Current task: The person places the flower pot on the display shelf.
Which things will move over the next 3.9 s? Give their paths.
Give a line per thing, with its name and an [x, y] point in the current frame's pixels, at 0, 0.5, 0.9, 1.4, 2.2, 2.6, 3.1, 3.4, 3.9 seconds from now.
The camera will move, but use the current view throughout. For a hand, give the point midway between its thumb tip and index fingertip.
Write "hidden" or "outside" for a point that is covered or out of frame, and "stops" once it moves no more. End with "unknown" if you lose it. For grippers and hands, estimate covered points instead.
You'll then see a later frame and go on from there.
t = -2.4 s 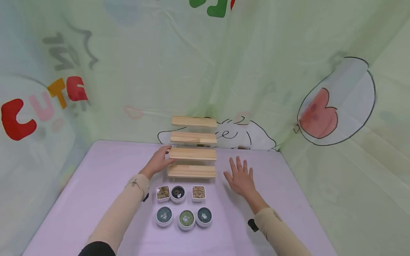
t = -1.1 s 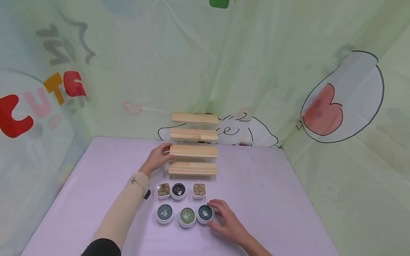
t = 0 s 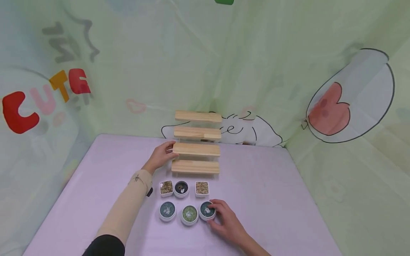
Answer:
round white pot with dark teal top: [208, 210] [211, 185] [213, 163] [210, 139] [199, 117] [195, 116] [194, 113] stops
right hand: [218, 214] [222, 187] [224, 164] [220, 138] [209, 116] [205, 114] [204, 112] [202, 111] [207, 110]

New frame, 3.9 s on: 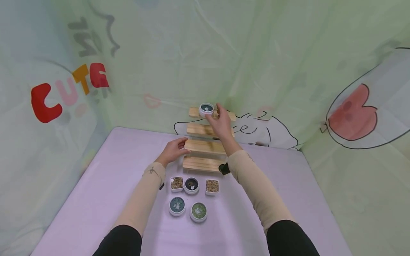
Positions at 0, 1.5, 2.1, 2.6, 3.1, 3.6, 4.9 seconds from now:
square white pot with tan pebbles: [212, 186] [212, 186] [212, 186] [212, 187] [212, 184] [216, 173] [225, 140]
right hand: [221, 109] [228, 168] [225, 184] [223, 185] [224, 183] [228, 172] [237, 139]

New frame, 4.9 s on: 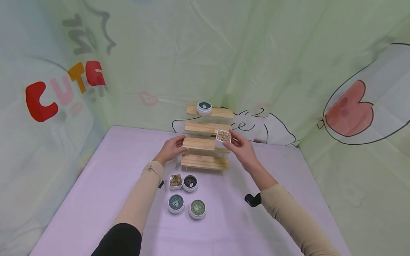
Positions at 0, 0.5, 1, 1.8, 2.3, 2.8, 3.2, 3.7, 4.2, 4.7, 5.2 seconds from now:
square white pot with tan pebbles: [223, 137] [226, 127] [227, 115] [225, 111] [223, 108] stops
right hand: [235, 136] [238, 124] [239, 113] [238, 108] [234, 105] [234, 109] [231, 121] [225, 147] [222, 170] [215, 191] [210, 207]

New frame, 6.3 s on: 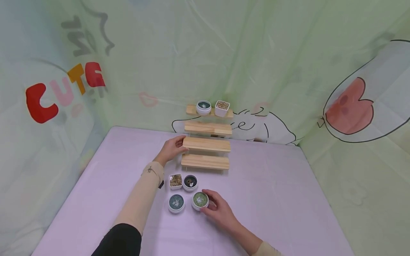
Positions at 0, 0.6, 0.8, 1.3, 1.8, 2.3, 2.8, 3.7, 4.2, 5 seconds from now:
round white pot with green top: [200, 201] [207, 173] [209, 164] [211, 146] [208, 133] [209, 127] [206, 125] stops
right hand: [211, 199] [219, 172] [220, 162] [222, 144] [219, 131] [220, 125] [217, 122] [218, 122] [223, 137] [212, 171]

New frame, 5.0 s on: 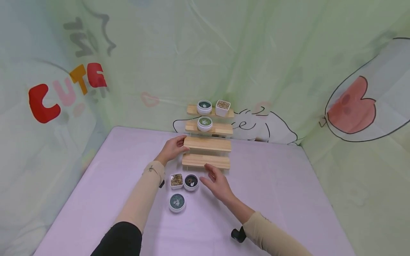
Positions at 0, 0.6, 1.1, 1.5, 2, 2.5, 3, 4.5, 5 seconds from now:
round white pot with black top: [191, 182] [191, 182] [191, 182] [192, 181] [198, 174] [204, 167] [211, 152] [221, 127] [221, 125]
right hand: [212, 170] [205, 181] [203, 182] [203, 181] [208, 174] [215, 166] [223, 151] [232, 125] [232, 123]

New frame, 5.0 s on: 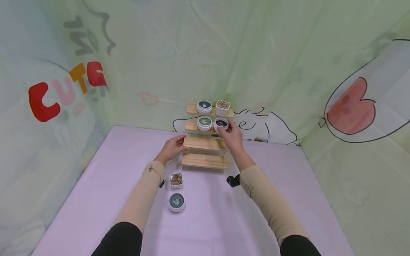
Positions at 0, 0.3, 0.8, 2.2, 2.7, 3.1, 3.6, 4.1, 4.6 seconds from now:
right hand: [232, 123] [232, 123] [234, 125] [200, 183] [193, 195] [191, 200] [188, 201] stops

